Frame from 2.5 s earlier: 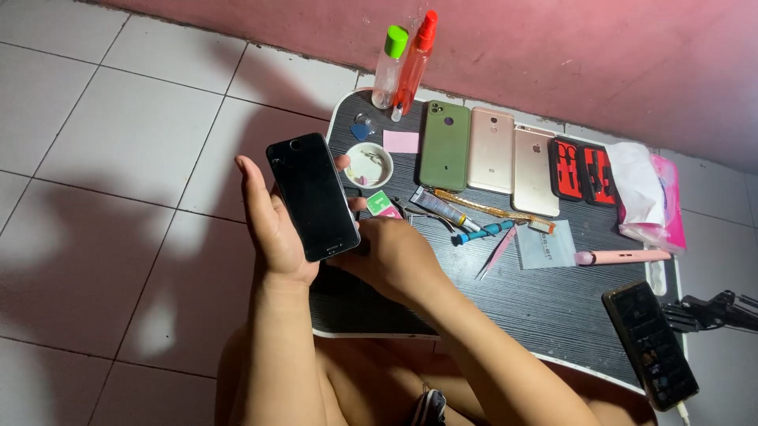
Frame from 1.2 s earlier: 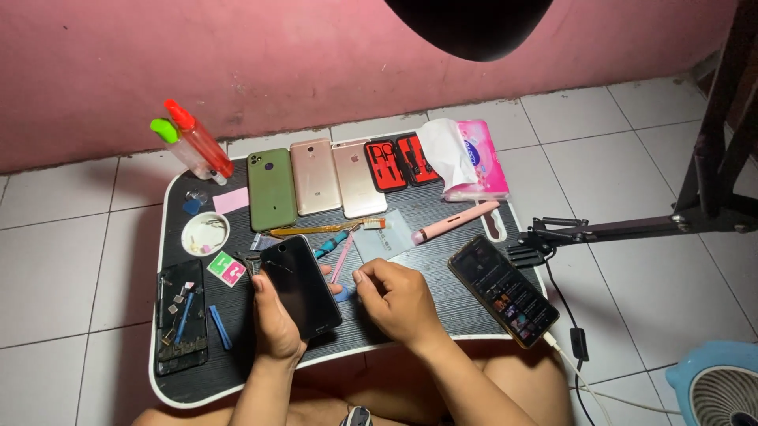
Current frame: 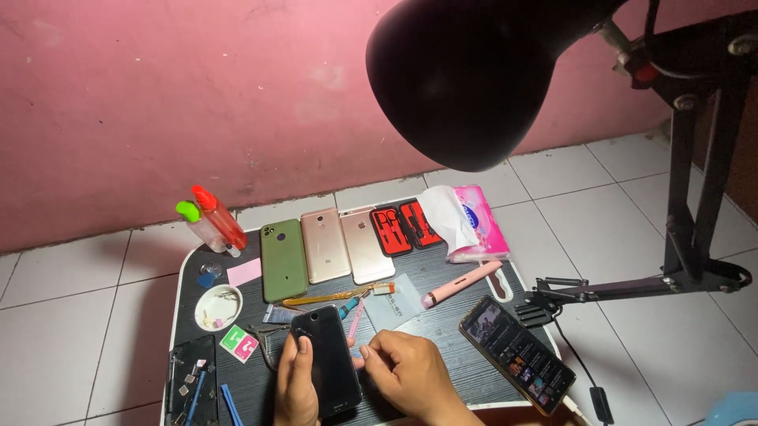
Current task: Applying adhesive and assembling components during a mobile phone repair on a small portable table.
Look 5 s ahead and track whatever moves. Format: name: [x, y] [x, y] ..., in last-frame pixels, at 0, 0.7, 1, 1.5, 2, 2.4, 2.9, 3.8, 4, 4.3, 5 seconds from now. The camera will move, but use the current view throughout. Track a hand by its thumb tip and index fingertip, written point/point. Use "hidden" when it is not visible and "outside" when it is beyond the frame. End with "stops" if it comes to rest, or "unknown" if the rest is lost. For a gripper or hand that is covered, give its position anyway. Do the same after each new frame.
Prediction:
silver iPhone with black screen: [328, 361] [329, 356] [328, 355] [327, 353] [330, 357] [323, 384] [315, 377] [312, 378] stops
small black-handled metal tool: hidden hidden hidden hidden hidden hidden hidden [380, 320] [381, 324] [410, 262] hidden
left hand: [305, 335]/[326, 319] [293, 355]/[329, 322] [287, 374]/[281, 307] [285, 370]/[288, 310] [277, 394]/[285, 324] [314, 374]/[266, 331] [353, 383]/[306, 330] [346, 382]/[320, 339] [347, 383]/[317, 337] stops
right hand: [367, 350]/[376, 364] [370, 349]/[379, 367] [369, 355]/[378, 371] [369, 348]/[370, 364] [375, 384]/[369, 361] outside/[363, 394] [417, 230]/[429, 237] [389, 346]/[391, 350] [390, 349]/[390, 354] [420, 261]/[422, 272] [443, 211]/[435, 202]

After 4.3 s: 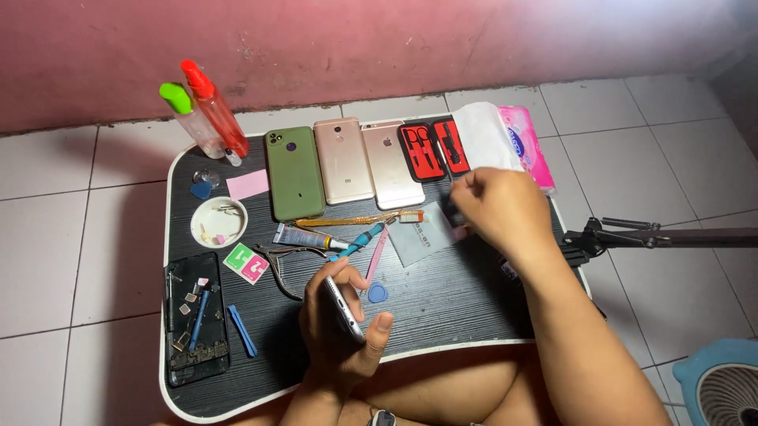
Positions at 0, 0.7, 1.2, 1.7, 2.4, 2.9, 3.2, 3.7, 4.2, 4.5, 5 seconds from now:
silver iPhone with black screen: [342, 310] [338, 313] [340, 312] [347, 319] [361, 326] [365, 317] [372, 315] [373, 317] [260, 404] outside outside
dark precision screwdriver: hidden hidden hidden hidden [449, 135] [434, 252] [433, 259] [485, 193] hidden hidden hidden
left hand: [385, 316]/[345, 264] [380, 320]/[342, 269] [381, 321]/[343, 268] [390, 327]/[350, 272] [397, 336]/[357, 281] [403, 328]/[360, 273] [408, 326]/[366, 270] [410, 327]/[369, 272] [310, 394]/[265, 338] outside outside
right hand: [462, 189]/[460, 202] [487, 133]/[476, 122] [500, 138]/[471, 129] [455, 122]/[458, 128] [460, 134]/[450, 133] [445, 247]/[451, 221] [446, 253]/[461, 234] [500, 185]/[523, 172] [338, 273]/[320, 286] [171, 316]/[149, 318] [141, 323]/[154, 317]

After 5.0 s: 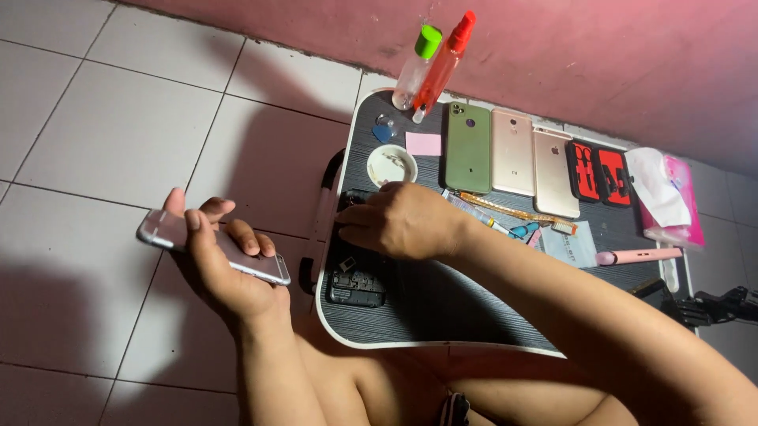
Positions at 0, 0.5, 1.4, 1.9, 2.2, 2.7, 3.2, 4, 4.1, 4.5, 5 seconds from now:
silver iPhone with black screen: [213, 247] [257, 246] [265, 242] [265, 242] [264, 245] [388, 270] [539, 304] [533, 329] [536, 335] [468, 290] [468, 292]
left hand: [188, 220]/[181, 193] [253, 198]/[255, 185] [257, 202]/[264, 181] [257, 204]/[264, 180] [259, 211]/[258, 184] [409, 253]/[366, 209] [562, 314]/[546, 261] [567, 330]/[533, 274] [568, 333]/[533, 278] [492, 291]/[473, 248] [488, 288]/[473, 254]
right hand: [347, 235]/[347, 233] [349, 221]/[359, 230] [355, 220]/[366, 223] [364, 217]/[363, 219] [527, 144]/[522, 119] [645, 174]/[635, 193] [617, 170]/[638, 198] [448, 199]/[448, 194] [418, 184]/[401, 172] [397, 176]/[394, 180] [391, 170]/[396, 170]

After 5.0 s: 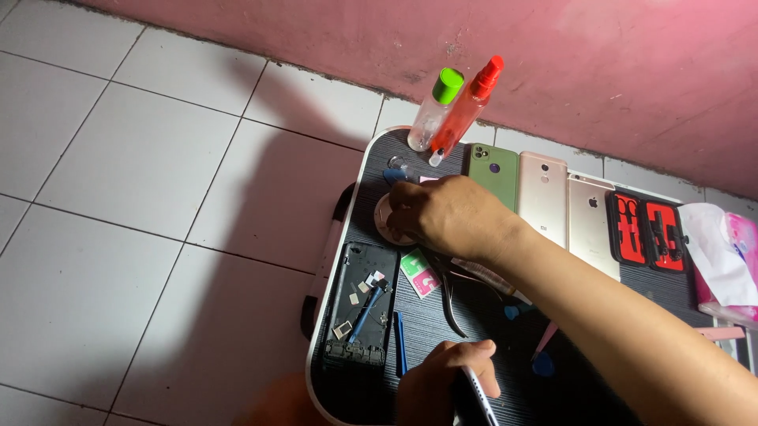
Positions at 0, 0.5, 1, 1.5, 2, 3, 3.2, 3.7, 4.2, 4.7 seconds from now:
silver iPhone with black screen: [476, 398] [485, 411] outside outside [633, 425] [618, 409] [614, 403] [612, 402] [614, 404] [641, 383]
dark precision screwdriver: hidden hidden hidden [699, 392] [706, 410] [711, 411] [680, 375] [669, 364] [676, 378] [718, 370]
left hand: [501, 398]/[485, 345] outside/[484, 336] outside/[529, 352] outside/[605, 377] outside/[629, 385] [651, 422]/[609, 356] [652, 418]/[598, 348] [652, 420]/[596, 341] [655, 422]/[603, 346] [675, 399]/[631, 323]
right hand: [399, 221]/[405, 221] [393, 231]/[401, 225] [568, 259]/[533, 221] [702, 403]/[731, 345] outside/[731, 381] [709, 410]/[739, 391] [691, 387]/[716, 359] [660, 368]/[697, 341] [656, 375]/[713, 364] [705, 374]/[746, 350]

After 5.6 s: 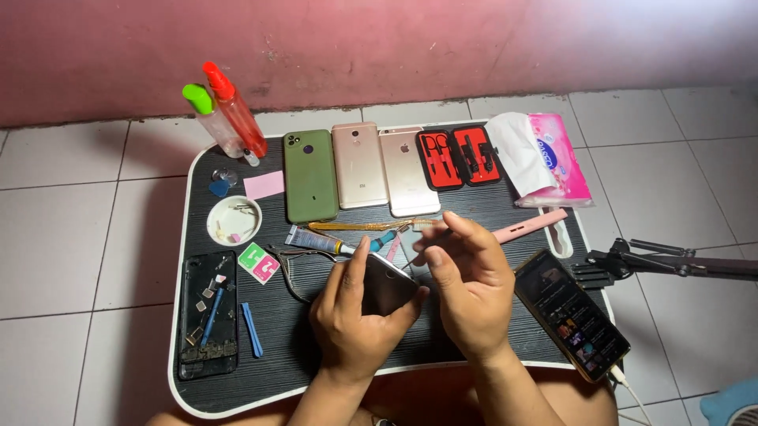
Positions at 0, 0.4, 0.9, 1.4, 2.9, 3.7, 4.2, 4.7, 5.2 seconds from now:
silver iPhone with black screen: [386, 285] [388, 284] [392, 285] [389, 283] [358, 289] [285, 335] [325, 321] [346, 316] [346, 316]
dark precision screwdriver: [426, 250] [428, 241] [432, 243] [425, 245] [330, 182] [215, 269] [372, 264] [392, 270] [394, 272]
left hand: [427, 289]/[363, 241] [428, 290]/[364, 242] [430, 291]/[366, 246] [425, 287]/[366, 244] [402, 297]/[330, 251] [330, 332]/[250, 292] [373, 319]/[294, 283] [384, 315]/[322, 278] [385, 315]/[321, 279]
right hand: [432, 255]/[446, 220] [431, 250]/[446, 208] [426, 253]/[446, 210] [426, 253]/[437, 219] [340, 193]/[313, 161] [224, 271]/[182, 236] [378, 270]/[384, 230] [393, 282]/[419, 242] [393, 282]/[418, 244]

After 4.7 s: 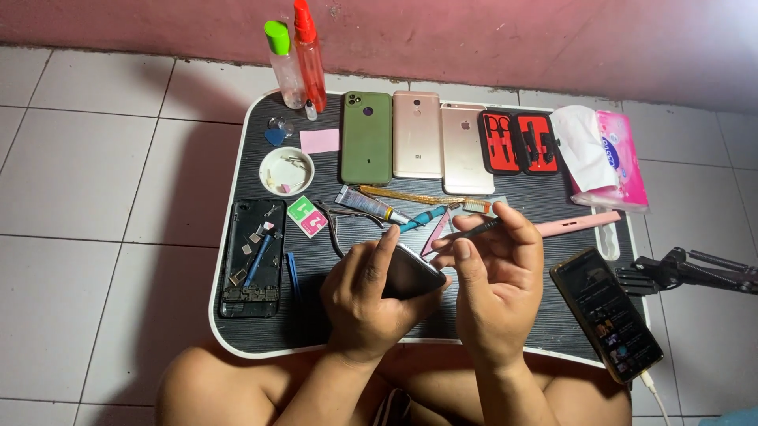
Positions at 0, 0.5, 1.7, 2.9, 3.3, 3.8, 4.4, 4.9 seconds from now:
dark precision screwdriver: [464, 234] [466, 236] [459, 223] [457, 222] [461, 216] [459, 222] [465, 217] [467, 217]
left hand: [447, 278]/[394, 232] [449, 279]/[394, 232] [454, 283]/[405, 227] [451, 273]/[403, 224] stops
right hand: [464, 246]/[496, 211] [464, 247]/[496, 212] [468, 226]/[479, 200] [465, 220]/[479, 197] [467, 216]/[482, 183] [470, 216]/[481, 193] [482, 214]/[484, 182] [468, 216]/[489, 184]

